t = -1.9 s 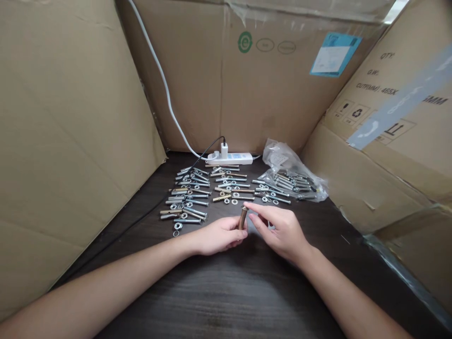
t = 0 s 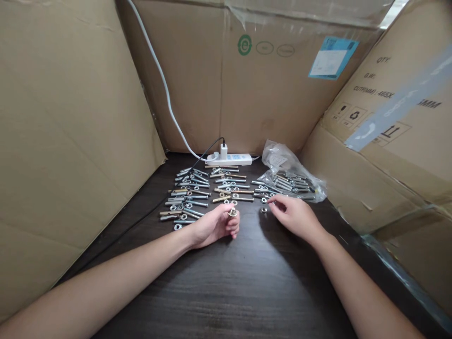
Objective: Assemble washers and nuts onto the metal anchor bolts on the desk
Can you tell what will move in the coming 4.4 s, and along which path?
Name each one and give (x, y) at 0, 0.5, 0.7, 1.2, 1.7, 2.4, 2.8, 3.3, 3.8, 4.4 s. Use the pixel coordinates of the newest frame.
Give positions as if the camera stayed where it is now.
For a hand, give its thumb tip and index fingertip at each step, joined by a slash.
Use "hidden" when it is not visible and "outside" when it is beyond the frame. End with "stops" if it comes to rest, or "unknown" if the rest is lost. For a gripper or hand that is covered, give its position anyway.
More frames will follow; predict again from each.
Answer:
brass-colored anchor bolt: (232, 216) (229, 218) (228, 216) (231, 224) (236, 243) (223, 225) (224, 229) (228, 239) (234, 237) (240, 235)
flat metal washer: (232, 213) (229, 217) (229, 211) (237, 204) (244, 197) (244, 197) (249, 197) (258, 203) (258, 209) (258, 209)
thin split lock washer: (232, 212) (229, 215) (229, 210) (221, 214) (212, 219) stops
metal hex nut: (264, 210) (263, 210) (260, 208) (256, 214) (252, 217) hidden hidden hidden hidden hidden
left hand: (236, 205)/(230, 224) (235, 206)/(227, 226) (232, 202)/(229, 224) (238, 222)/(230, 234) (247, 253)/(234, 254) (240, 227)/(224, 239) (243, 229)/(228, 244) (249, 244)/(227, 249) (238, 249)/(247, 254) (245, 244)/(251, 246)
right hand: (272, 206)/(269, 206) (265, 212)/(263, 210) (262, 213)/(259, 209) (257, 219)/(255, 214) (255, 221)/(248, 220) (251, 201)/(247, 200) (258, 201)/(249, 200) (265, 206)/(260, 207) (234, 245)/(228, 244) (247, 229)/(257, 239)

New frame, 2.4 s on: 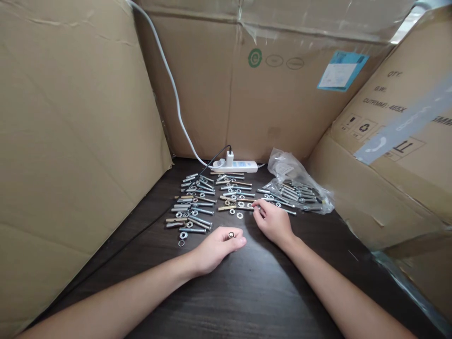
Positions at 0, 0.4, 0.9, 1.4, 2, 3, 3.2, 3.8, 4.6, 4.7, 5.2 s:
brass-colored anchor bolt: (230, 236) (231, 241) (235, 251) (241, 249) (247, 247) (247, 245) (247, 247) (248, 248) (248, 247) (247, 246) outside
flat metal washer: (249, 205) (255, 206) (264, 213) (266, 222) (266, 222) (266, 222) (267, 225) (267, 227) (227, 234) (222, 235) (198, 240)
left hand: (247, 239)/(231, 250) (251, 242)/(234, 257) (256, 257)/(233, 261) (244, 262)/(254, 268) (252, 257)/(257, 259) (249, 248)/(249, 258) (250, 249)/(246, 259) (251, 251)/(246, 260) (253, 250)/(245, 259) (251, 247)/(244, 256) outside
right hand: (257, 210)/(252, 209) (264, 211)/(254, 208) (271, 216)/(265, 216) (241, 258)/(235, 256) (254, 241)/(264, 252) (271, 226)/(270, 222) (269, 228)/(266, 222) (268, 230)/(267, 226) (272, 231)/(270, 229) (270, 234)/(266, 231) (241, 251)/(230, 248)

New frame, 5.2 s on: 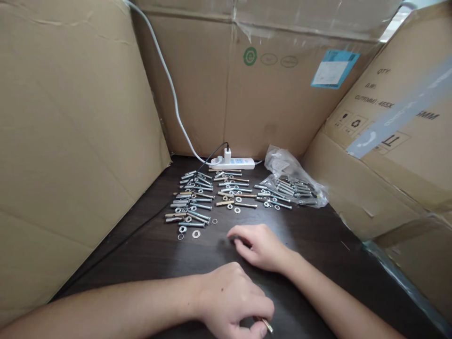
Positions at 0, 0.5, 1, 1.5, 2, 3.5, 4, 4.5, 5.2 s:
brass-colored anchor bolt: (266, 324) (262, 319) (260, 305) stops
flat metal washer: (196, 234) (196, 234) (230, 223) (231, 228) (232, 229) (235, 227) (235, 226) (236, 225) (236, 222)
left hand: (256, 334)/(254, 333) (258, 327)/(254, 321) (252, 312)/(250, 308) stops
right hand: (238, 242)/(227, 240) (214, 241)/(203, 235) (235, 228)/(231, 225) (239, 230)/(235, 224) (234, 231)/(235, 226) (238, 231)/(238, 225) (238, 230)/(237, 225) (239, 229)/(240, 224) (239, 227)/(239, 221)

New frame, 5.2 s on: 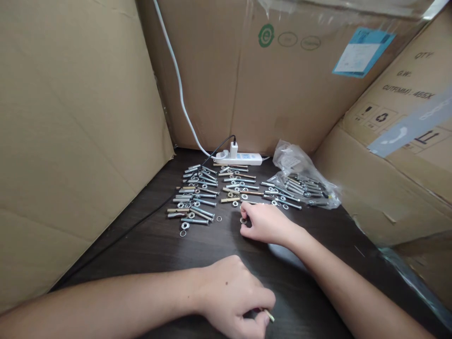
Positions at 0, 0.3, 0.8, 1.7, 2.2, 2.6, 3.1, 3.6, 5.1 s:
brass-colored anchor bolt: (269, 315) (269, 315) (269, 313) (245, 234) (255, 219) (262, 209) (266, 210) (268, 212) (256, 220)
left hand: (259, 321)/(253, 316) (260, 322)/(254, 315) (260, 321)/(254, 315) (250, 194)/(239, 213) (266, 209)/(272, 215) (254, 216)/(258, 215) (244, 224)/(247, 226) (244, 228)/(248, 228) (247, 218)/(242, 207)
right hand: (245, 225)/(245, 219) (241, 221)/(241, 218) (229, 224)/(227, 223) (238, 242)/(238, 249) (253, 227)/(261, 231) (268, 208)/(276, 226) (261, 210)/(278, 224) (260, 212)/(276, 226) (251, 221)/(266, 235)

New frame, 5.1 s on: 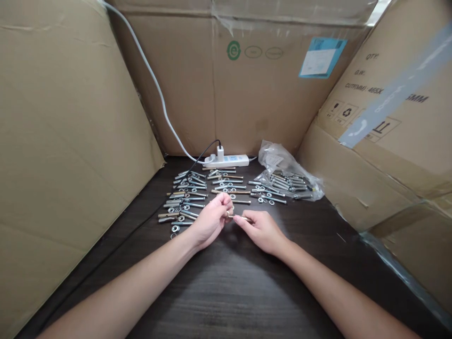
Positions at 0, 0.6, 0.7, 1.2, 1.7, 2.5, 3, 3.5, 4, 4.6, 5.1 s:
metal hex nut: (230, 215) (232, 215) (232, 215) (239, 211) (241, 213) (231, 220) (232, 215) (235, 212) (238, 210) (237, 208) hidden
left hand: (230, 217)/(225, 207) (230, 217)/(226, 209) (232, 213)/(226, 209) (238, 208)/(236, 212) (240, 211)/(239, 214) (229, 200)/(233, 209) (229, 201)/(234, 206) (232, 214)/(233, 211) (239, 212)/(239, 212) (235, 208)/(234, 210) (238, 213)/(242, 216)
right hand: (235, 219)/(251, 231) (237, 216)/(252, 229) (237, 216)/(253, 229) (247, 206)/(252, 224) (243, 210)/(244, 221) (237, 226)/(230, 219) (237, 222)/(233, 218) (239, 216)/(237, 214) (240, 212)/(238, 213) (244, 206)/(239, 212) (263, 196)/(252, 200)

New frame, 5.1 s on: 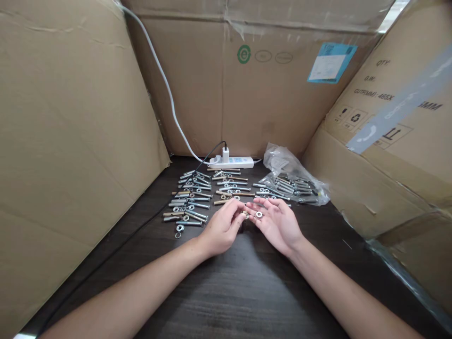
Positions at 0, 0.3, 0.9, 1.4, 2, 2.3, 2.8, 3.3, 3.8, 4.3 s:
flat metal washer: (259, 214) (254, 217) (253, 218) hidden hidden hidden hidden (244, 212) stops
left hand: (244, 214)/(248, 217) (249, 222)/(254, 222) (253, 224)/(252, 220) (253, 226)/(256, 216) (249, 229)/(255, 216) (246, 227)/(256, 217) (248, 227)/(258, 215) (250, 218)/(247, 222) (250, 221)/(250, 219) (250, 221)/(252, 218)
right hand: (269, 198)/(258, 202) (275, 198)/(254, 199) (252, 243)/(241, 204) (229, 259)/(229, 212) (229, 253)/(226, 213) (228, 253)/(225, 214) (226, 256)/(223, 216) (253, 227)/(248, 223) (241, 229)/(241, 229) (241, 227)/(238, 227)

